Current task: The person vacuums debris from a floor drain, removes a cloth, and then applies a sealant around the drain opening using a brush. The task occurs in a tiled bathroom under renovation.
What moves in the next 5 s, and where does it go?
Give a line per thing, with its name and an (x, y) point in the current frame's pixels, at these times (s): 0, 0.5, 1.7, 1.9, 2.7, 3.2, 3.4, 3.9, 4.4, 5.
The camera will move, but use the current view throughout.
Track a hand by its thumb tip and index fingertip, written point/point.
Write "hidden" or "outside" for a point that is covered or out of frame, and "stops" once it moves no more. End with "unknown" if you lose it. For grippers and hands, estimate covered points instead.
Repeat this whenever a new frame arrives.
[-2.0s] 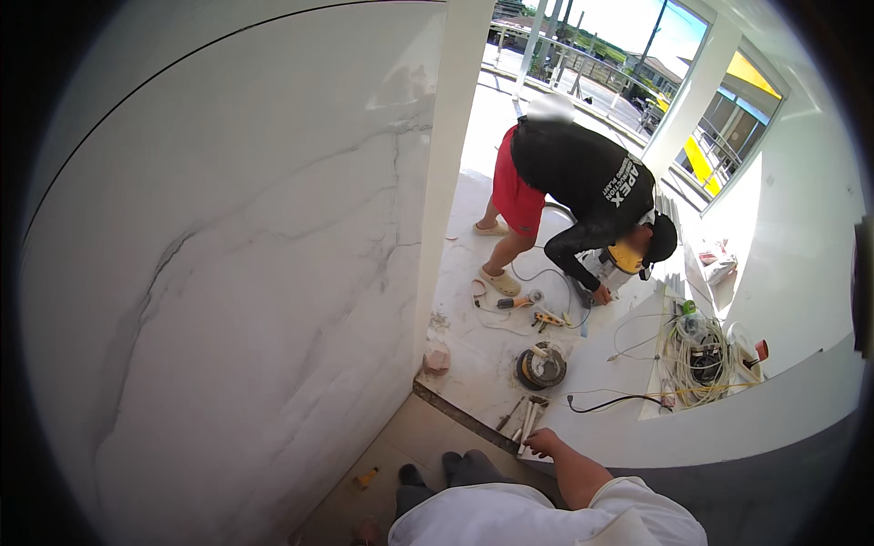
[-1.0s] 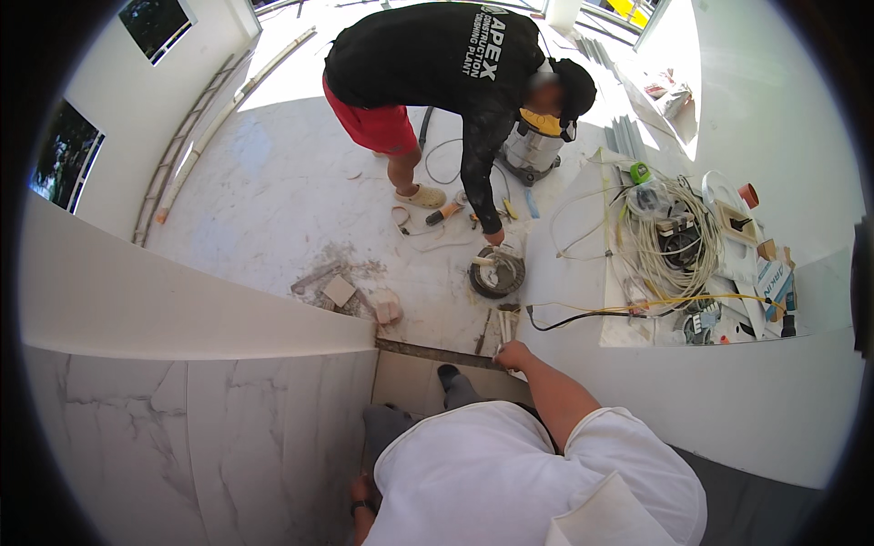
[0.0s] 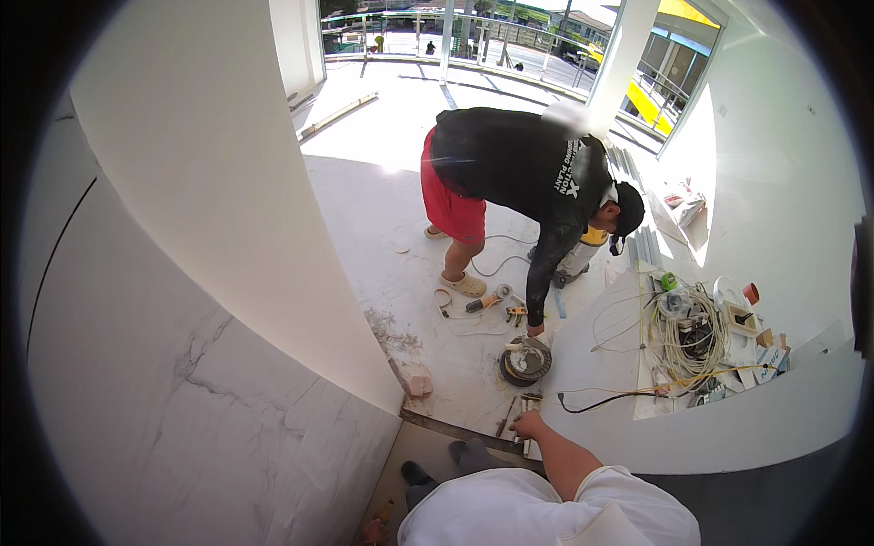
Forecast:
dark gray vacuum hose with nozzle: (504, 217) (504, 217) (504, 217) (504, 217) (504, 217) (513, 209) (502, 232) (457, 356) (385, 471) (432, 526)
left hand: (377, 515)/(378, 511) (396, 508)/(396, 505) (395, 536)/(396, 535) (399, 531)/(400, 531) outside outside outside outside outside outside
right hand: (510, 432)/(513, 429) (496, 390)/(507, 397) (503, 388)/(517, 395) (496, 368)/(507, 381) (507, 409)/(512, 410) (501, 251)/(532, 223) (489, 255)/(500, 249) (460, 351)/(464, 336) (399, 472)/(400, 458) (452, 514)/(441, 501)

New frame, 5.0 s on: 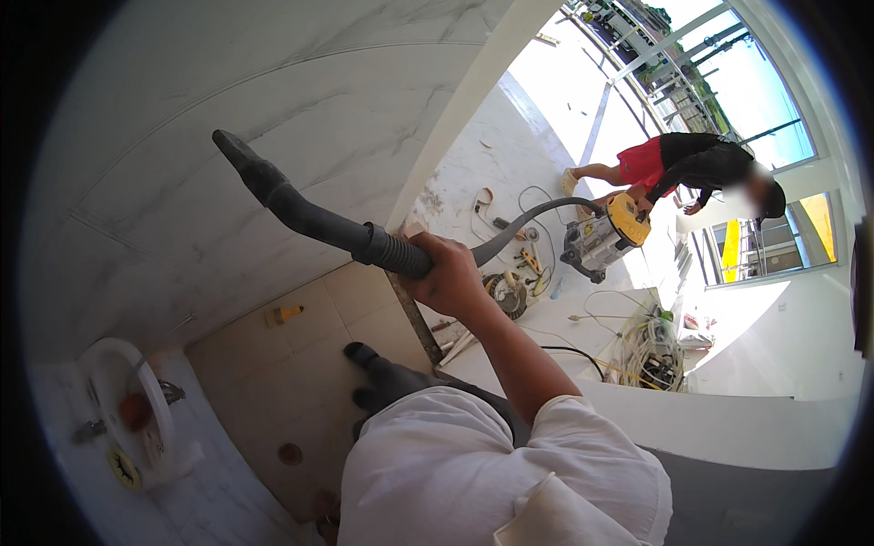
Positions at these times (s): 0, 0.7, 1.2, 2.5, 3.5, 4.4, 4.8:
dark gray vacuum hose with nozzle: (389, 253) (437, 176) (298, 408) (355, 420) (419, 278) (382, 318) (297, 368)
left hand: (315, 482)/(321, 484) (336, 477)/(335, 473) outside (257, 527)/(268, 524) (303, 310)/(307, 311) (215, 283)/(221, 300) (198, 338)/(208, 346)
right hand: (404, 275)/(410, 250) (342, 495)/(294, 442) outside (432, 377)/(446, 380) (299, 363)/(286, 331) (235, 345)/(241, 335) (329, 334)/(318, 309)

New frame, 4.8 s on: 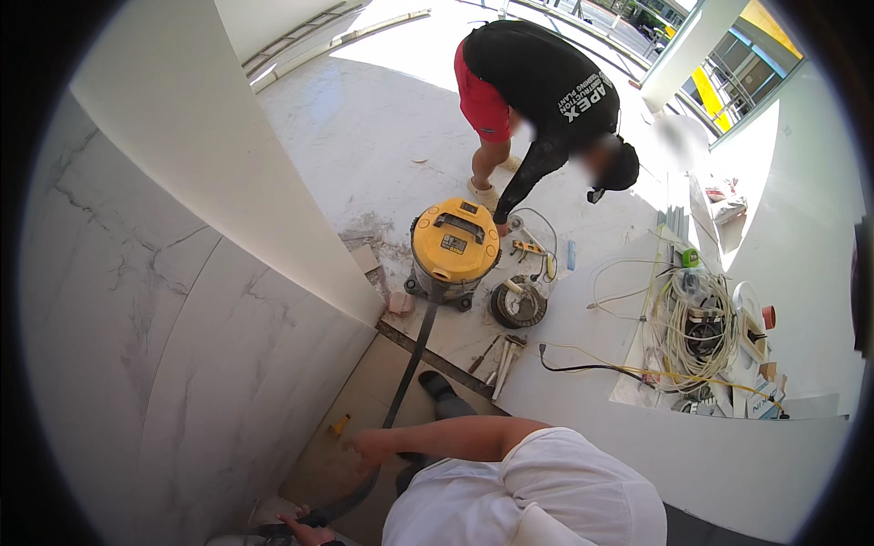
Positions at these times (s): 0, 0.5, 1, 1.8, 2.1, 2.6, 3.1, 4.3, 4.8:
dark gray vacuum hose with nozzle: (358, 494) (415, 506) (397, 459) (407, 466) (403, 447) (390, 437) (394, 444) (420, 530) outside
left hand: (273, 513)/(285, 508) outside (334, 504)/(332, 506) (311, 483)/(311, 486) (303, 458)/(303, 460) (289, 447)/(291, 450) (290, 483)/(294, 485) outside outside
right hand: (362, 467)/(344, 448) (451, 230)/(471, 217) (450, 241)/(468, 212) (435, 230)/(465, 213) (428, 237)/(459, 218) (422, 249)/(453, 228) (433, 249)/(464, 231) (413, 376)/(401, 361) outside

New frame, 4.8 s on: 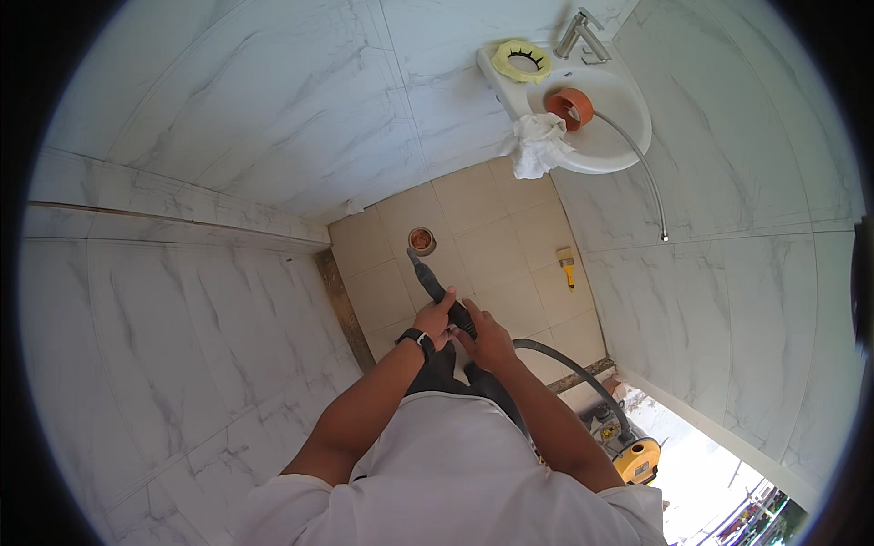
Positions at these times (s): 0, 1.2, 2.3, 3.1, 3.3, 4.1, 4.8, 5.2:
dark gray vacuum hose with nozzle: (460, 317) (428, 310) (422, 300) (455, 302) (451, 303) (472, 306) (492, 249) (498, 228)
left hand: (454, 288)/(458, 303) (373, 264)/(364, 247) (380, 276)/(362, 247) stops
right hand: (458, 333)/(472, 302) (419, 267)/(426, 275) (420, 266)/(422, 275) (434, 272)/(445, 275) (431, 275)/(441, 280) (445, 271)/(454, 271) (456, 256)/(461, 250) (464, 243)/(466, 236)

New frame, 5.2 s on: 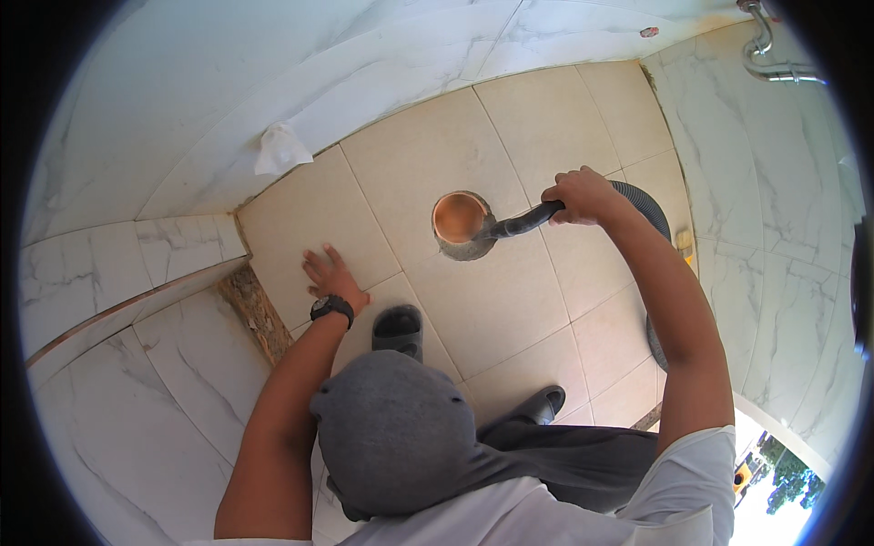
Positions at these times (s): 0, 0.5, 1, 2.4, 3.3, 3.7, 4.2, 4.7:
dark gray vacuum hose with nozzle: (635, 199) (636, 279) (506, 371) (513, 355) (499, 319) (501, 330) (509, 319) (499, 324)
right hand: (555, 224)/(557, 208) (536, 274)/(551, 263) (485, 303)/(503, 308) (474, 278)/(493, 283) (469, 248)/(481, 264) (475, 256)/(491, 270) (475, 253)/(488, 270) (455, 262)/(474, 270)

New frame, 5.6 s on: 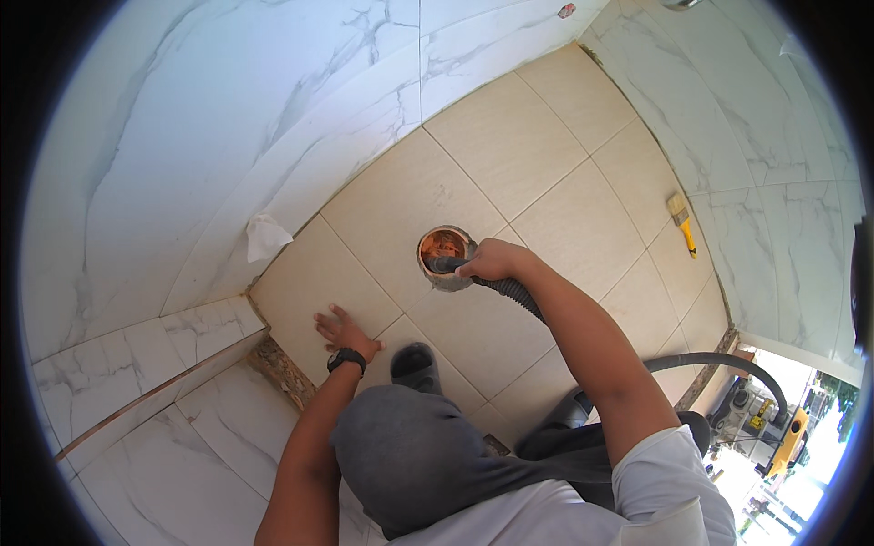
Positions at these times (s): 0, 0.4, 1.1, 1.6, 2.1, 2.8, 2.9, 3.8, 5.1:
dark gray vacuum hose with nozzle: (513, 291) (509, 304) (524, 282) (548, 285) (472, 357) (451, 359) (477, 367) (493, 333) (504, 354)
right hand: (458, 274)/(479, 273) (459, 284)/(478, 277) (472, 268)/(491, 266) (489, 264)/(512, 264) (448, 293)/(463, 306) (441, 288)/(448, 312) (450, 303)/(463, 320) (447, 288)/(462, 293) (461, 289)/(480, 302)

